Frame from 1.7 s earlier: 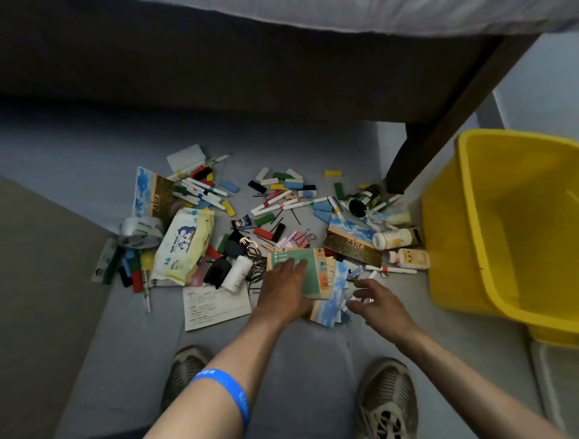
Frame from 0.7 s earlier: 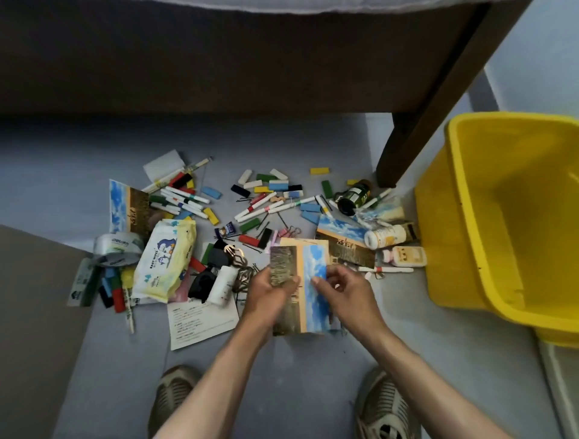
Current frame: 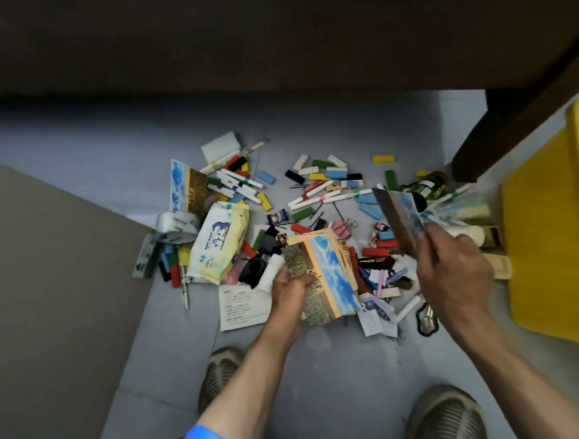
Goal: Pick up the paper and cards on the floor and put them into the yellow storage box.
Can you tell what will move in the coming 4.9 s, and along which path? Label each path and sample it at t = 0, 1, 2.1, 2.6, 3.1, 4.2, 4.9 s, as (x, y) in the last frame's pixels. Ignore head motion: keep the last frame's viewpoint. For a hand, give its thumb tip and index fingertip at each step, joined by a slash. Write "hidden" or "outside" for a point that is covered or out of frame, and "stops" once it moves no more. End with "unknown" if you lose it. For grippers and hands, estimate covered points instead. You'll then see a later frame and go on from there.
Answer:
green and tan booklet: (327, 241) (304, 249) (321, 269) (315, 265) (313, 249) (318, 264) (351, 255)
second sky and field postcard: (400, 220) (296, 294) (327, 320) (328, 318) (323, 278) (338, 327) (346, 322)
white receipt with purple band: (377, 316) (372, 294) (344, 298) (339, 300) (341, 311) (339, 318) (361, 298)
left hand: (313, 274)/(303, 263) (291, 284)/(286, 277) (331, 296)/(328, 292) (333, 300)/(319, 291) (323, 290)/(315, 274) (314, 308)/(316, 293) (283, 325)/(272, 292)
right hand: (421, 237)/(420, 235) (369, 288)/(361, 275) (329, 327)/(338, 304) (354, 297)/(351, 302) (351, 283)/(348, 290) (343, 315)/(340, 304) (357, 299)/(355, 287)

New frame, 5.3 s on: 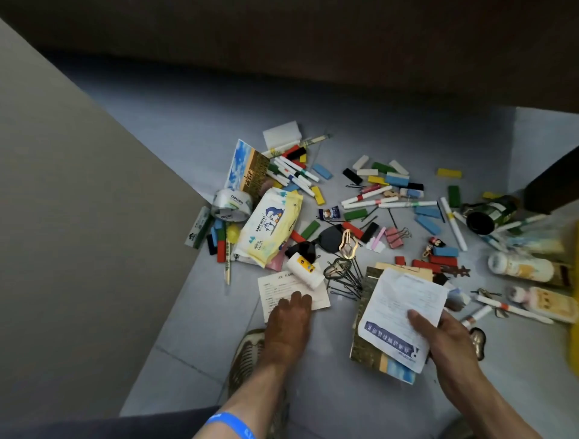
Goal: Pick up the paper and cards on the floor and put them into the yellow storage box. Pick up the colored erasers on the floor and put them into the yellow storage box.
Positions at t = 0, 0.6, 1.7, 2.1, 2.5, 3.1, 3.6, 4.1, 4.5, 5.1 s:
green and tan booklet: (403, 271) (400, 253) hidden hidden hidden hidden hidden hidden hidden hidden
second sky and field postcard: (380, 339) (381, 326) outside stops
white receipt with purple band: (403, 319) (397, 299) outside outside stops
white printed card: (292, 292) (320, 255) hidden hidden hidden hidden hidden hidden hidden hidden
bunch of red, green and white erasers: hidden hidden hidden hidden (402, 289) (402, 284) (397, 307) (403, 264) (401, 278) (395, 277)
white marker with red band: (514, 310) (514, 310) (514, 310) (514, 310) (514, 310) (514, 310) (523, 311) (519, 315) (515, 319) (510, 325)
left hand: (300, 319)/(305, 307) (300, 268)/(306, 253) (505, 280)/(490, 262) (417, 318)/(422, 308) (392, 306)/(396, 300) (405, 283)/(408, 286) (410, 287)/(409, 287) (411, 267)/(404, 259) (405, 264)/(408, 261) (403, 260)/(408, 260)
right hand: (410, 314)/(410, 302) (408, 295)/(409, 284) outside (542, 376)/(525, 366) (458, 327)/(456, 325) (436, 301)/(441, 301) (458, 295)/(459, 284) (455, 301)/(460, 297) (456, 279)/(450, 276) (423, 273)/(425, 266)

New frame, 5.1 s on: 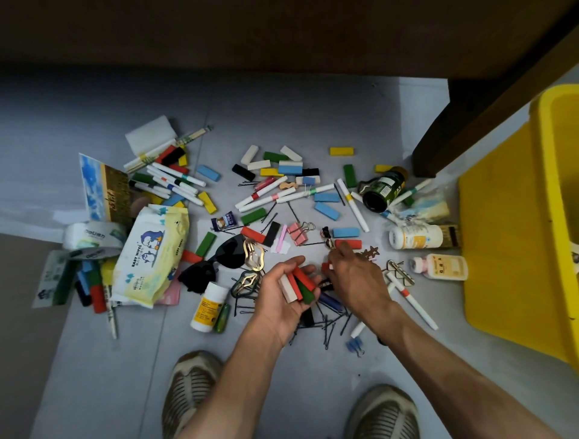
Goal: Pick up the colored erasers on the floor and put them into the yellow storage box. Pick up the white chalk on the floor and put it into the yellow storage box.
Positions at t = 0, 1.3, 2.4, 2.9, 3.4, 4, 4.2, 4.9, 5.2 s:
bunch of red, green and white erasers: (297, 285) (298, 286) (281, 266) (280, 268) (350, 246) (514, 305) (567, 324) stops
bunch of blue, red and black erasers: (346, 239) (342, 238) (312, 206) (306, 211) (412, 236) (526, 272) (565, 259) stops
white marker with red band: (413, 301) (413, 301) (413, 301) (413, 301) (413, 301) (413, 301) (413, 301) (399, 278) (325, 230)
white marker with orange band: (372, 320) (372, 320) (372, 320) (372, 320) (372, 320) (372, 320) (372, 320) (362, 273) (323, 225)
left hand: (301, 265)/(309, 261) (316, 266)/(306, 260) (291, 242)/(284, 237) (291, 245)/(283, 238) (393, 218)/(394, 212) (475, 241)/(487, 243) (390, 270)/(401, 269) (368, 290)/(364, 291) (335, 239)/(338, 239)
right hand: (331, 267)/(332, 258) (348, 248)/(349, 235) (327, 213)/(322, 184) (323, 206)/(318, 186) (447, 241)/(435, 229) outside (516, 310)/(511, 293) (396, 306)/(401, 301) (342, 256)/(339, 254)

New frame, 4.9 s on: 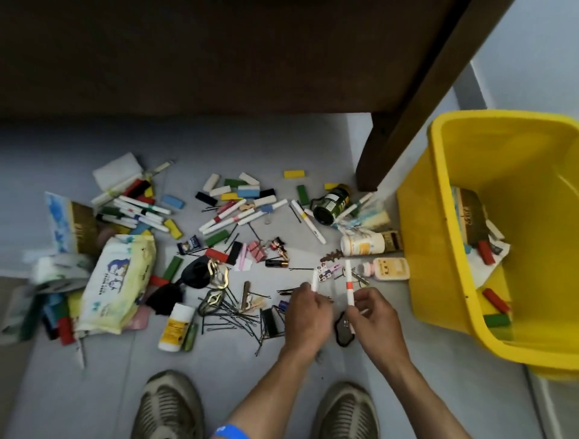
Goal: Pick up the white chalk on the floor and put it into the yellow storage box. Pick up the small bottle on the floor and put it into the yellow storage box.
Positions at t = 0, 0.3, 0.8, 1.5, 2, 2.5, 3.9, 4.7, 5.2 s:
white marker with red band: (349, 282) (277, 244) (221, 209) (201, 218) (227, 234) (391, 257) (486, 277) (486, 277) hidden
white marker with orange band: (315, 281) (276, 240) (229, 208) (204, 216) (239, 229) (378, 251) hidden hidden hidden
bunch of white markers: (308, 222) (308, 222) (300, 220) (257, 226) (261, 241) (365, 263) (484, 223) stops
white pill bottle: (363, 244) (363, 244) (363, 244) (363, 244) (363, 244) hidden (366, 250) (341, 204) (503, 223)
small pink bottle: (385, 269) (385, 269) (385, 269) (385, 269) (385, 269) (385, 269) (372, 281) (379, 258) outside
dark green bottle: (332, 205) (332, 205) (332, 205) (332, 205) (332, 205) (332, 205) (332, 205) (414, 221) (504, 238)
left hand: (321, 295)/(319, 297) (286, 251)/(290, 251) (228, 220)/(219, 207) (213, 227)/(214, 240) (248, 244)/(253, 233) (395, 287)/(388, 268) (365, 269)/(356, 241) (339, 218)/(329, 196) (575, 226)/(533, 219)
right hand: (346, 307)/(349, 302) (290, 265)/(287, 263) (304, 237)/(306, 221) (264, 224)/(263, 217) (248, 234)/(234, 230) (367, 257)/(355, 258) (368, 293)/(374, 280) (362, 246)/(366, 237) (563, 242)/(560, 227)

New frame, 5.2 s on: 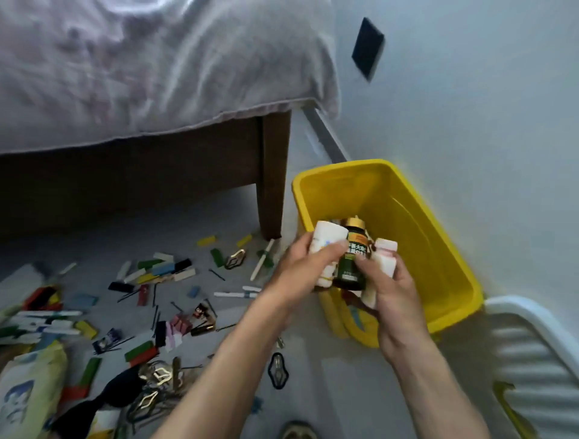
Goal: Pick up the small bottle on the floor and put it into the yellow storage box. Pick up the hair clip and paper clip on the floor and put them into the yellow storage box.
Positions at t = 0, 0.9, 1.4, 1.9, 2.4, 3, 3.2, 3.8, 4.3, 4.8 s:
dark green bottle: (352, 254) (368, 295) stops
light blue hair clip: hidden (231, 377) (236, 370) (267, 361) hidden hidden hidden hidden hidden (190, 374)
hair clip with cream hearts: (267, 332) (267, 332) (267, 332) (267, 332) (265, 333) (252, 345) (231, 347) (198, 380) (212, 353) (196, 363)
brown star hair clip: (254, 307) (254, 307) (254, 307) (254, 307) (254, 307) (254, 307) (254, 307) (254, 307) (254, 307) (258, 321)
left hand: (351, 244)/(341, 242) (201, 398)/(200, 388) (218, 374)/(225, 357) (243, 362)/(245, 342) (214, 370)/(222, 352) (231, 330)/(245, 338) (230, 332)/(243, 336) (201, 365)/(197, 355) (208, 330)/(221, 330) (198, 342)/(203, 339)
right hand: (357, 253)/(362, 242) (239, 381)/(243, 370) (249, 382)/(247, 373) (269, 360)/(273, 355) (268, 335)/(275, 328) (256, 342)/(256, 332) (242, 337)/(240, 332) (231, 337)/(237, 327) (223, 336)/(221, 326) (256, 325)/(262, 319)

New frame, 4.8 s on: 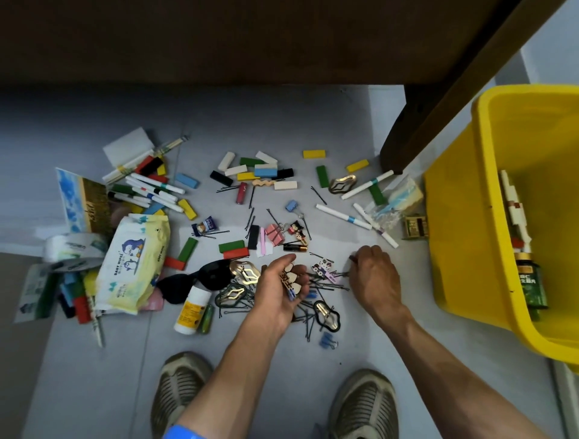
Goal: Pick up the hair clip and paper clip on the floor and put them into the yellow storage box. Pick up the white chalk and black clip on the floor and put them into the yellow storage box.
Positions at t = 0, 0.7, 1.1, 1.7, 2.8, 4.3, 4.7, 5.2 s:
light blue hair clip: (289, 290) (262, 311) (262, 307) hidden hidden hidden hidden hidden
hair clip with cream hearts: (291, 280) (265, 304) (264, 300) (249, 275) (250, 207) hidden hidden hidden
brown star hair clip: (355, 259) (265, 299) (262, 295) hidden hidden hidden hidden hidden
pink patterned hair clip: (324, 270) (324, 270) (329, 258) (253, 271) (257, 214) hidden hidden hidden
cartoon figure hair clip: (296, 230) (296, 230) (296, 230) (296, 226) (255, 203) hidden hidden hidden
peach wavy hair clip: (262, 182) (262, 182) (262, 182) (262, 182) (282, 195) hidden hidden hidden
white marker with blue band: (343, 216) (343, 216) (343, 216) (343, 216) (343, 216) hidden (355, 225) (263, 189)
white marker with purple band: (375, 224) (375, 224) (375, 224) (375, 224) (375, 224) (375, 224) (376, 236) (347, 183)
white marker with green band: (367, 185) (367, 185) (367, 185) (367, 185) (367, 185) (367, 185) (367, 185) (362, 170)
left hand: (297, 260)/(299, 257) (270, 281)/(276, 274) (268, 271)/(275, 270) (258, 250)/(257, 246) (254, 177)/(269, 187) (366, 200)/(381, 195) (339, 227)/(349, 218) (273, 196)/(275, 196)
right hand: (354, 262)/(360, 258) (334, 278)/(337, 267) (317, 263)/(320, 271) (297, 233)/(300, 224) (277, 176)/(277, 184) (473, 225)/(457, 212) (381, 249)/(386, 244) (342, 188)/(353, 189)

